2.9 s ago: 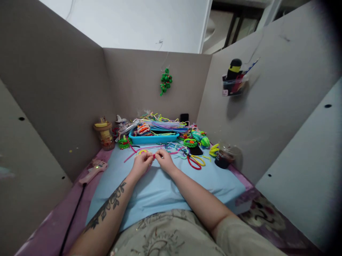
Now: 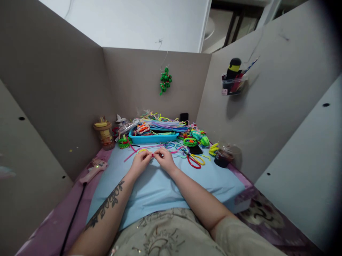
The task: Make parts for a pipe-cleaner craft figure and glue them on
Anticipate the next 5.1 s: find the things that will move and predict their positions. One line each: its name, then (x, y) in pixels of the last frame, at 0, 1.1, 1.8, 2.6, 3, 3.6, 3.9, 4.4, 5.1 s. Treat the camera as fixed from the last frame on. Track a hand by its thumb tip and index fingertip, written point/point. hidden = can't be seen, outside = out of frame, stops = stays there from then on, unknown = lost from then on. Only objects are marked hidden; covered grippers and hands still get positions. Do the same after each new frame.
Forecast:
pink pipe cleaner with coiled end: (153, 155) (138, 158) (137, 158) (138, 156) (152, 154) (160, 154) (160, 157) (162, 156) (142, 143)
red and yellow scissors: (193, 159) (193, 159) (194, 160) (195, 161) (195, 150) (169, 148) (173, 150) (169, 152) (164, 155)
left hand: (152, 155)/(153, 158) (139, 159)/(137, 162) (139, 158)/(136, 162) (139, 156)/(138, 159) (152, 154)/(150, 157) (160, 153)/(159, 156) (161, 155)/(162, 157) (161, 154)/(163, 152) (142, 143)/(139, 144)
right hand: (155, 154)/(155, 156) (157, 154)/(156, 157) (182, 150)/(182, 151) (197, 164)/(201, 163) (194, 152)/(195, 153) (160, 153)/(165, 151) (165, 150)/(168, 149) (160, 156)/(161, 153) (159, 158)/(165, 157)

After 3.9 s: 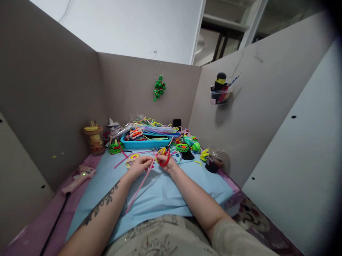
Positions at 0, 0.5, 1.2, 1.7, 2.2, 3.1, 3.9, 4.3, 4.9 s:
pink pipe cleaner with coiled end: (152, 163) (154, 162) (134, 149) (144, 154) (145, 156) (148, 156) (152, 158) stops
red and yellow scissors: (165, 156) (161, 158) (155, 161) stops
left hand: (153, 161)/(154, 163) (154, 160)/(155, 158) (134, 148)/(132, 149) (144, 153)/(142, 153) (146, 155)/(143, 155) (148, 156)/(145, 155) (153, 159)/(151, 160) stops
right hand: (158, 156)/(161, 154) (153, 162)/(153, 160) (151, 165)/(157, 163) (151, 166)/(156, 165) (151, 166)/(156, 168) (158, 159)/(156, 158) (154, 157)/(153, 159) stops

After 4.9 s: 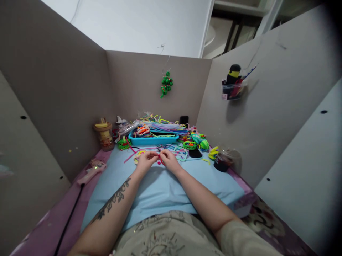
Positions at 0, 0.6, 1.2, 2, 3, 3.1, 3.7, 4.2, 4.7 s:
right hand: (161, 154)/(160, 156) (160, 155)/(160, 157) (159, 155)/(159, 155) (160, 158)/(157, 158) (159, 154)/(161, 157) (159, 154)/(161, 157) (163, 152)/(163, 154) (159, 155)/(161, 156) (166, 159)/(161, 158)

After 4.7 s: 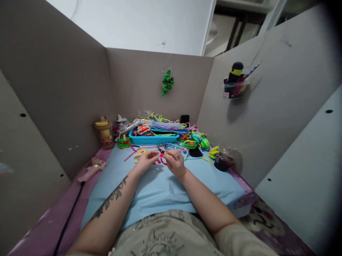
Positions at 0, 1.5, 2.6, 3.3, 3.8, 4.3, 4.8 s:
pink hot glue gun: (94, 169) hidden (129, 168) (132, 167) (132, 167) (130, 166) (129, 166)

